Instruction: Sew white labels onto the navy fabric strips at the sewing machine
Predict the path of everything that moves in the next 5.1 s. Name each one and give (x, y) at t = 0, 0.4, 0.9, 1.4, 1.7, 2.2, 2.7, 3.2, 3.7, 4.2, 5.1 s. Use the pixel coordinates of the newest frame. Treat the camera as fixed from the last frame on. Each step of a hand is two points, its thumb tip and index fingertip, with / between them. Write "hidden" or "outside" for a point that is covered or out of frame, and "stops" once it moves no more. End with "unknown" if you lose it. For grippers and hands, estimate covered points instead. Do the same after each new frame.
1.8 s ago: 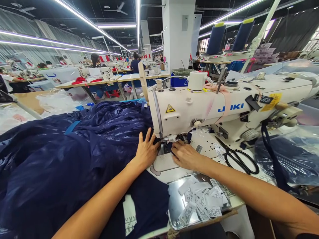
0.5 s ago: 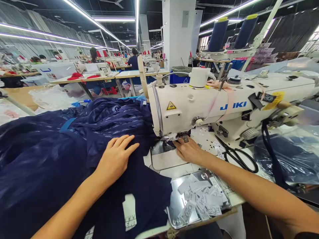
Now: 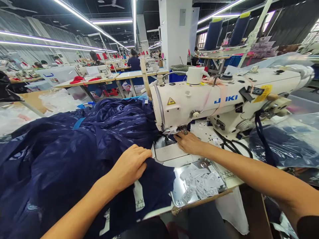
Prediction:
white printed label: hidden hidden hidden hidden (189, 164) (189, 165) (171, 153) (170, 154) (168, 153) hidden hidden
navy fabric strip: (171, 139) (172, 136) (182, 133) (182, 133) (182, 133) (182, 133) (182, 133) (182, 133) (182, 133) hidden hidden
navy fabric strip: (148, 163) (170, 156) (173, 153) (170, 145) (168, 145) (169, 146) (167, 151) (169, 153) (166, 152) (170, 143) (165, 149)
left hand: (143, 158)/(149, 161) (169, 156)/(165, 164) (172, 153)/(172, 156) (172, 148)/(171, 152) (173, 147)/(171, 152) (174, 148)/(169, 155) (174, 148)/(172, 157) (176, 152)/(174, 154) (174, 152)/(172, 154) (173, 146)/(172, 149) (165, 151)/(164, 157)
right hand: (178, 142)/(174, 137) (177, 142)/(174, 136) (194, 145)/(193, 148) (206, 161)/(205, 165) (188, 154)/(190, 156) (190, 158)/(192, 162) (174, 146)/(175, 149) (172, 147)/(174, 149) (176, 147)/(176, 149) unknown

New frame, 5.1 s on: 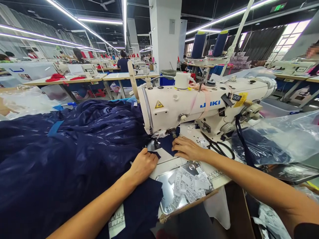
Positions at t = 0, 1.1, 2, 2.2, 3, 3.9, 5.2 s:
navy fabric strip: (155, 155) (158, 153) (156, 155) (158, 149) (158, 147) (158, 144) (157, 144)
left hand: (154, 157)/(153, 162) (156, 154)/(156, 157) (153, 164)/(152, 164) (154, 160)/(156, 161) (157, 155)/(159, 158) (158, 151)/(159, 153) (156, 148)/(156, 149)
right hand: (173, 156)/(172, 152) (161, 149)/(162, 153) (166, 156)/(160, 156) (167, 151)/(160, 150) (166, 147)/(159, 146) (165, 144)/(158, 143) (164, 148)/(158, 150)

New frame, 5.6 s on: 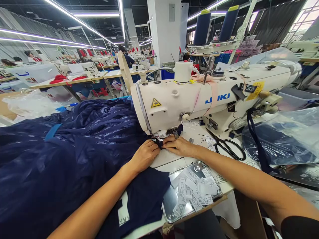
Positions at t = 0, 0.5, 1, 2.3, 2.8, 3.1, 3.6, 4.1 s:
left hand: (160, 151)/(159, 153) (151, 154)/(160, 151) (150, 154)/(159, 152) (151, 148)/(152, 144) (148, 145)/(154, 140) (148, 145)/(154, 140) (149, 142)/(154, 139) (149, 142)/(153, 138)
right hand: (166, 148)/(162, 150) (166, 151)/(162, 150) (165, 151)/(161, 150) (161, 153)/(163, 141) (167, 154)/(169, 151) (166, 155)/(168, 152) (162, 156)/(166, 151) (166, 149)/(166, 144)

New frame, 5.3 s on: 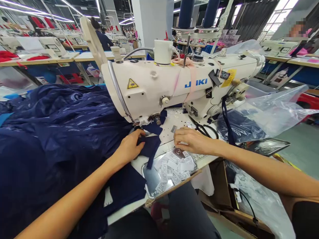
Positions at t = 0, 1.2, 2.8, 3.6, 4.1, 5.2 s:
navy fabric strip: (150, 146) (136, 163) (140, 134) (138, 146) stops
left hand: (143, 142)/(146, 137) (145, 145)/(144, 154) (146, 140)/(145, 144) (135, 149)/(136, 153) (140, 148)/(141, 147) (135, 154)/(136, 155)
right hand: (176, 145)/(177, 148) (144, 143)/(147, 144) unknown

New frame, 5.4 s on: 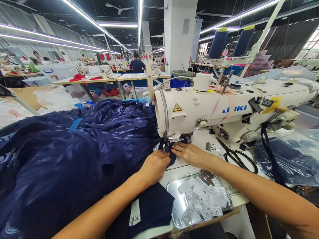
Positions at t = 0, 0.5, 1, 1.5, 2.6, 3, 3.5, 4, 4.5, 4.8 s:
navy fabric strip: (170, 154) (170, 152) (172, 152) (170, 148) (169, 146) (166, 147) (166, 145) (166, 146) (165, 146) (169, 147)
left hand: (167, 162)/(169, 165) (168, 159)/(170, 161) (168, 156)/(171, 159) (173, 157)/(171, 157) (169, 153)/(169, 156) (162, 157)/(170, 156) (160, 155)/(169, 153) (158, 150)/(167, 149) (156, 149)/(160, 147) (156, 145)/(162, 143)
right hand: (180, 154)/(171, 151) (179, 151)/(170, 148) (179, 148)/(170, 147) (178, 147)/(170, 144) (176, 153)/(171, 154) (175, 156)/(170, 155) (174, 156)/(169, 152) (172, 159)/(169, 147) (171, 153)/(171, 144) (182, 157)/(177, 151)

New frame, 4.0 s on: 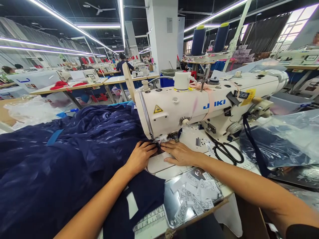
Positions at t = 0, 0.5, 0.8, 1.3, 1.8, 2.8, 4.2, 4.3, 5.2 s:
white printed label: hidden hidden hidden hidden hidden hidden hidden (189, 179) (162, 163)
navy fabric strip: (158, 148) (157, 147) (161, 149) (162, 148) (163, 148) (164, 146) (171, 142) stops
navy fabric strip: (148, 189) (148, 189) (148, 189) (148, 189) (148, 189) (148, 189) (162, 171) (163, 171) (160, 183)
left hand: (149, 153)/(159, 151) (147, 152)/(152, 150) (146, 148)/(153, 146) (147, 148)/(153, 146) (148, 147)/(154, 146) (148, 150)/(151, 149) (160, 153)/(157, 159) (161, 154)/(158, 159) (167, 159)/(166, 167)
right hand: (164, 161)/(160, 149) (162, 155)/(162, 145) (174, 157)/(168, 152) (172, 152)/(171, 155) (171, 155)/(170, 158) (173, 147)/(170, 148) (188, 174)/(187, 177) (186, 179)/(185, 179) (166, 158)/(167, 157)

